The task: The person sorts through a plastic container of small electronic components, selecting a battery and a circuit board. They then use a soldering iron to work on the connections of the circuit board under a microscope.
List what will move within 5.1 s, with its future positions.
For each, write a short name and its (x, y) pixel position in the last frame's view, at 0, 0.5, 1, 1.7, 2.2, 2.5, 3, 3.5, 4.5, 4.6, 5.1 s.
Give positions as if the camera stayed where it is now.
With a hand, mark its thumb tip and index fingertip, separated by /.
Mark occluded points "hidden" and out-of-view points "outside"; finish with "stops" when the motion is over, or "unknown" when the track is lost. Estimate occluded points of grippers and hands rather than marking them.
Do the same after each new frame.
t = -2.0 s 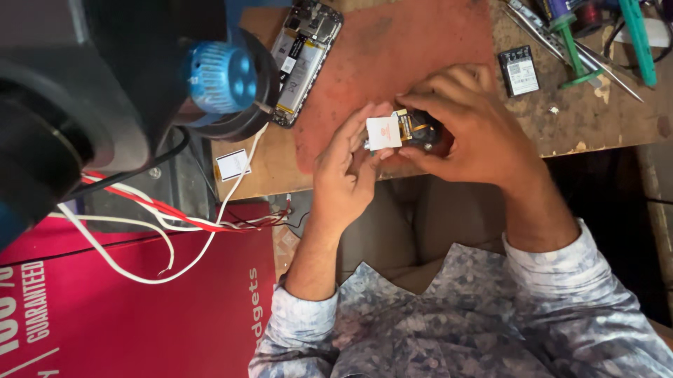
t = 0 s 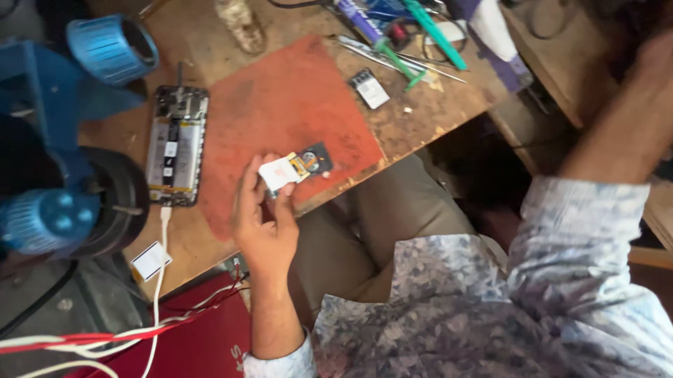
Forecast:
small phone circuit board with white display and black cover: (294, 169) (302, 171) (297, 172) (275, 161) (278, 164) stops
left hand: (287, 185)/(260, 157) (294, 184)/(269, 155) (290, 185)/(262, 158) (271, 180)/(242, 151) (272, 190)/(246, 156) (272, 190)/(246, 156) (272, 189)/(246, 156) (271, 188)/(244, 157) stops

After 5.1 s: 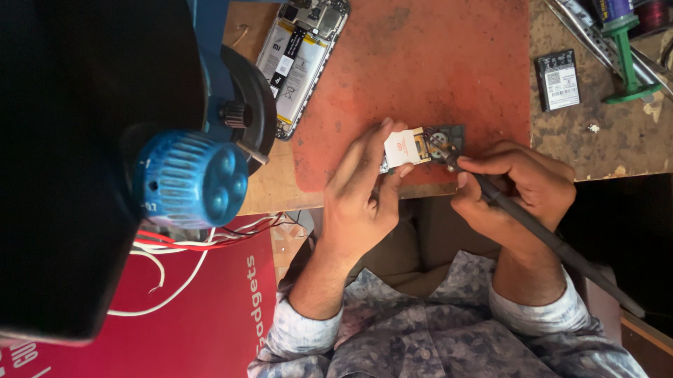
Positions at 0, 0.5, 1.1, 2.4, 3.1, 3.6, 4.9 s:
black soldering iron: (530, 223) (506, 193) (506, 180) (501, 179) (528, 222) (516, 229) (517, 229)
right hand: (461, 171)/(470, 160) (451, 170)/(472, 137) (463, 161)/(474, 127) (471, 165)/(466, 136) (469, 176)/(480, 163) (444, 177)/(459, 166) (444, 178)/(458, 164)

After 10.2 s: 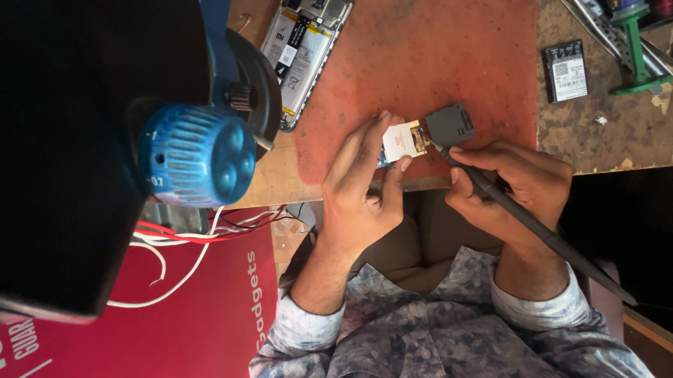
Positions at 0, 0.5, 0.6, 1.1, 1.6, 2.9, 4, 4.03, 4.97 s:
small phone circuit board with white display and black cover: (422, 135) (421, 135) (421, 135) (423, 137) (423, 152) (422, 157) (421, 160) (421, 161) (430, 158)
black soldering iron: (522, 214) (522, 215) (522, 215) (528, 221) (522, 226) (525, 230) (522, 234) stops
left hand: (399, 157)/(385, 113) (397, 157)/(385, 111) (397, 157)/(385, 111) (398, 158)/(386, 114) (397, 169)/(387, 127) (398, 173)/(388, 130) (402, 176)/(387, 135) (401, 177)/(387, 136) (411, 172)/(398, 131)
right hand: (449, 165)/(462, 151) (451, 165)/(465, 151) (451, 166)/(466, 150) (458, 169)/(468, 154) (454, 180)/(464, 162) (460, 179)/(466, 163) (456, 184)/(460, 167) (456, 184)/(460, 167) (460, 189)/(468, 171)

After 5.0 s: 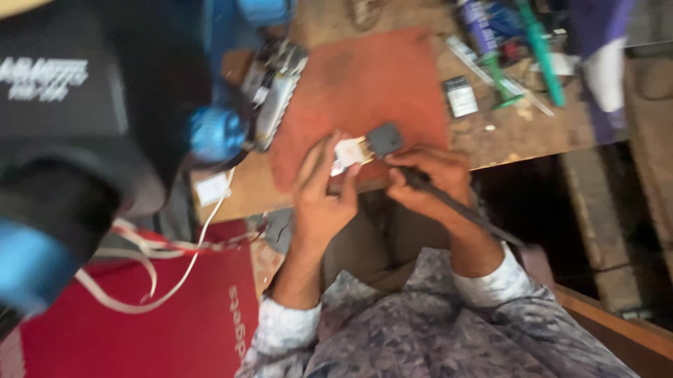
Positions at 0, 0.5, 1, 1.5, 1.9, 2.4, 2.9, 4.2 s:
small phone circuit board with white display and black cover: (363, 149) (377, 143) (369, 147) (395, 142) (334, 179) (325, 188) stops
black soldering iron: (442, 197) (457, 197) (457, 195) (471, 213) (412, 228) (405, 234) stops
left hand: (353, 163)/(337, 132) (366, 155)/(351, 127) (376, 169)/(363, 145) (380, 154)/(372, 119) (326, 193)/(308, 164) (319, 204)/(300, 176) stops
right hand: (392, 173)/(393, 158) (407, 167)/(413, 153) (404, 176)/(405, 160) (424, 168)/(435, 157) (364, 199)/(369, 188) (354, 204)/(358, 193) (357, 203)/(360, 192) (353, 207)/(358, 196)

